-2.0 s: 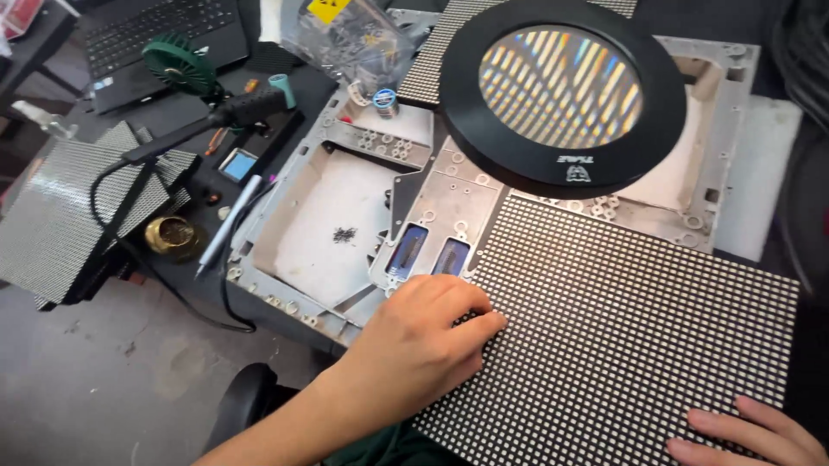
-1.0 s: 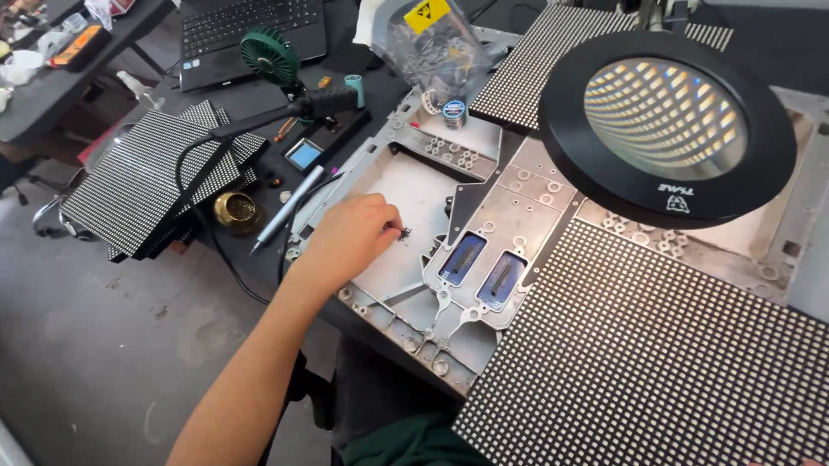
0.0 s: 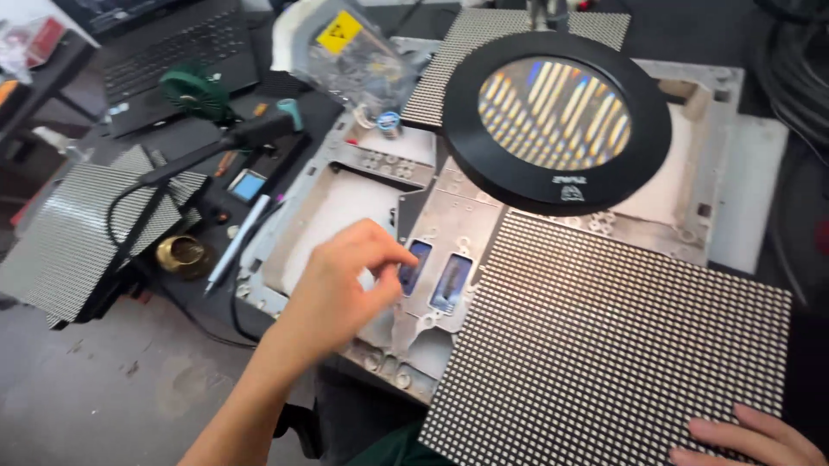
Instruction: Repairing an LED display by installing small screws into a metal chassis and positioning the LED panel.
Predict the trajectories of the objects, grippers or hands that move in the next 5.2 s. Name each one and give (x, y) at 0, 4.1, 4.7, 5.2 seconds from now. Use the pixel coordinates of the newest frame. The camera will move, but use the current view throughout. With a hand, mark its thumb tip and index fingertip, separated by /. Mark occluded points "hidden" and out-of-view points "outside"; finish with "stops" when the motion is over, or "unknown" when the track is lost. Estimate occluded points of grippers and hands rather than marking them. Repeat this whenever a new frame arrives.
small black screw: hidden (366, 249) (577, 350) (644, 377)
left hand: (392, 270)/(416, 266) (356, 253)/(360, 252) (541, 344)/(579, 353) (609, 360)/(640, 373)
right hand: outside/(663, 449) outside/(662, 465) outside outside

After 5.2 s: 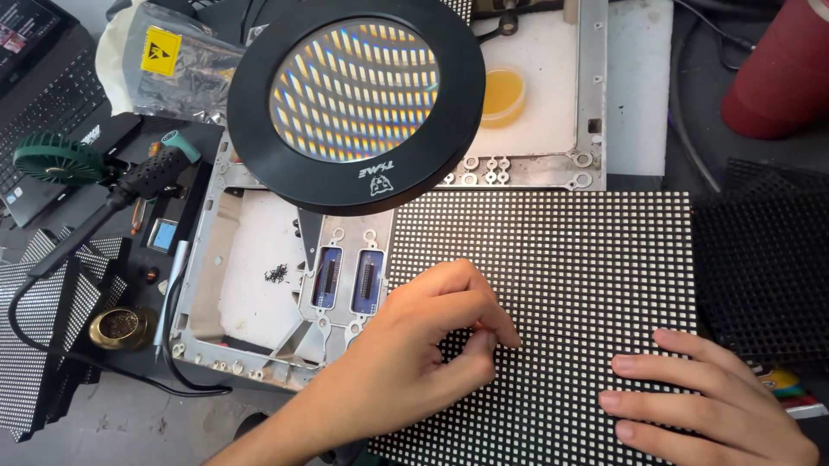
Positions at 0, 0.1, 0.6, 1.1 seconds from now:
left hand: (481, 338)/(510, 345) (483, 338)/(512, 349) (504, 340)/(528, 350) (508, 334)/(524, 299)
right hand: outside/(617, 438) outside/(617, 436) (675, 461)/(622, 432) (675, 453)/(623, 430)

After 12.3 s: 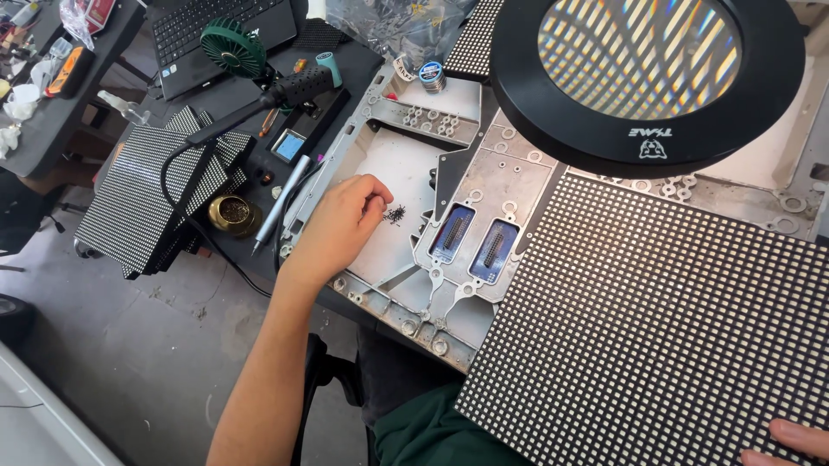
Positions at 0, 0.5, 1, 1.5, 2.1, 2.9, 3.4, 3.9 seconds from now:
small black screw: hidden (388, 205) (507, 323) (643, 362) (660, 377) hidden hidden hidden
small black screw: hidden hidden hidden hidden hidden hidden (373, 217) (402, 223)
left hand: (377, 200)/(386, 203) (377, 204)/(384, 203) (468, 329)/(501, 321) (600, 369)/(634, 359) (646, 398)/(659, 384) (390, 228)/(399, 215) (366, 217)/(365, 217) (398, 232)/(399, 231)

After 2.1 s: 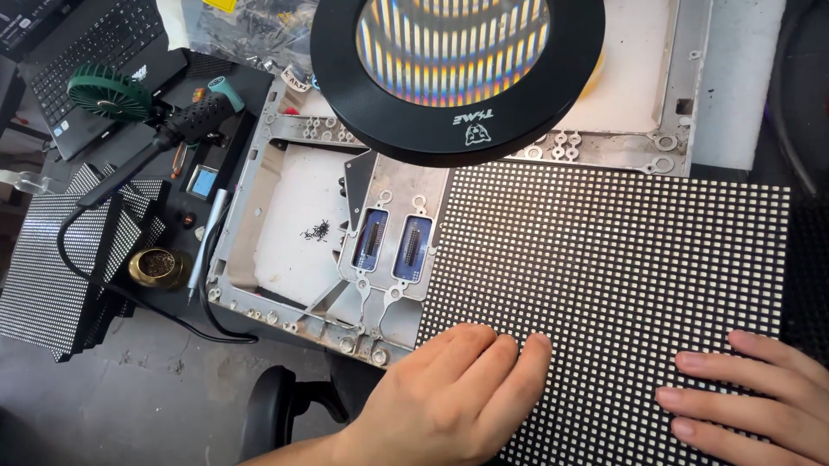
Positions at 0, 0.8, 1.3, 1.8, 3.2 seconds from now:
left hand: (520, 362)/(538, 343) (277, 245)/(284, 230) (278, 235)/(279, 235) (288, 247)/(287, 246) (570, 375)/(549, 391)

